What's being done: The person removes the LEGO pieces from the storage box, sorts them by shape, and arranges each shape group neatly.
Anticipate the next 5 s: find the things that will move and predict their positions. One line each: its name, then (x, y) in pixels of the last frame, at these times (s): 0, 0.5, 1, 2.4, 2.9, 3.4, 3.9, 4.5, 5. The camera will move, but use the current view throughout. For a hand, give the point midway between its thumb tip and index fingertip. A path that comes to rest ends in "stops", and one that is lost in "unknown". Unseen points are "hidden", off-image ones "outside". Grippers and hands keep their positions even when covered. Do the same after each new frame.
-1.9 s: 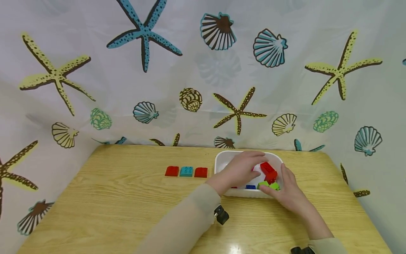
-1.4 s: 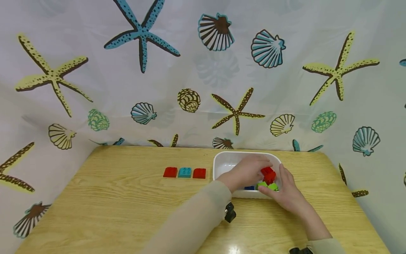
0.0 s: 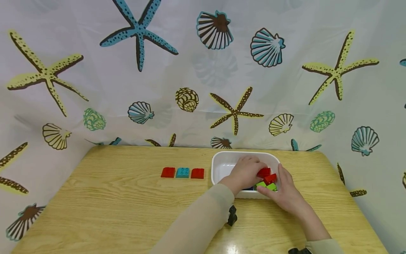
red LEGO brick: (264, 172) (264, 174) (261, 169) (230, 160) (221, 158) (213, 158) (197, 153) (172, 156) (155, 161)
left hand: (248, 169) (248, 170) (245, 165) (217, 151) (209, 149) (200, 150) (187, 148) (166, 153) (150, 157)

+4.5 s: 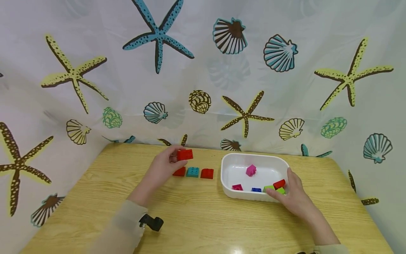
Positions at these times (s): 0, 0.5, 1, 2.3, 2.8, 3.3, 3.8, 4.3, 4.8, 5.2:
red LEGO brick: (185, 155) (168, 159) (163, 166) (165, 170) stops
left hand: (178, 153) (162, 155) (158, 160) (158, 161) (174, 152) (206, 152) (233, 159) (251, 163) (261, 168) (264, 171)

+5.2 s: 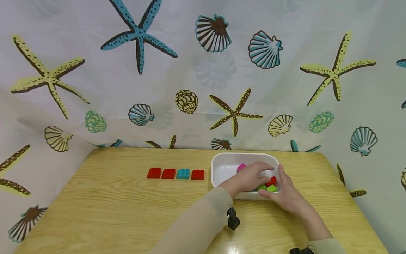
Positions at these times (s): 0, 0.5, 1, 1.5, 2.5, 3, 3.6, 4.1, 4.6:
red LEGO brick: (271, 181) (271, 181) (269, 179) (267, 179) (266, 178) (263, 171) (252, 166) (236, 162) (206, 162)
left hand: (254, 169) (256, 172) (254, 173) (252, 174) (253, 175) (248, 167) (237, 162) (221, 159) (194, 159)

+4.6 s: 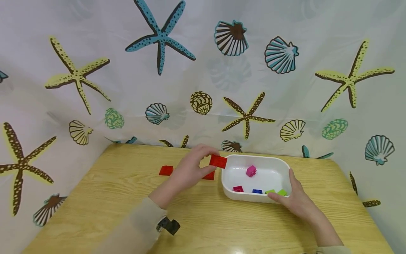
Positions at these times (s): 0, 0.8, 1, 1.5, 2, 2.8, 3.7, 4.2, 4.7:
red LEGO brick: (218, 162) (176, 162) (168, 162) (154, 164) (153, 169) stops
left hand: (206, 158) (167, 159) (160, 159) (149, 160) (147, 164) (147, 164) (147, 160) (159, 152) (190, 154)

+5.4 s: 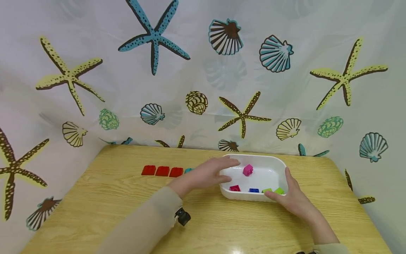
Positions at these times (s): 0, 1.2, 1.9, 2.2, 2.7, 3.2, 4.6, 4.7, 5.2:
pink LEGO brick: (235, 188) (235, 188) (239, 186) (240, 183) (239, 182) (239, 182) (224, 163) (220, 164) (203, 173)
left hand: (222, 167) (227, 180) (227, 181) (230, 175) (229, 176) (228, 178) (213, 160) (209, 160) (193, 169)

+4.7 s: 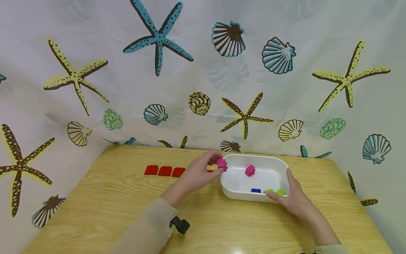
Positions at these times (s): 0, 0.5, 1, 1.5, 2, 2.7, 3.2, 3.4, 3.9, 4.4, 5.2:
pink LEGO brick: (222, 164) (205, 174) (207, 184) (208, 188) (207, 189) (207, 189) (208, 191) (208, 191) hidden hidden hidden
left hand: (211, 160) (196, 169) (196, 179) (197, 183) (196, 184) (196, 184) (202, 169) (214, 167) (236, 165) stops

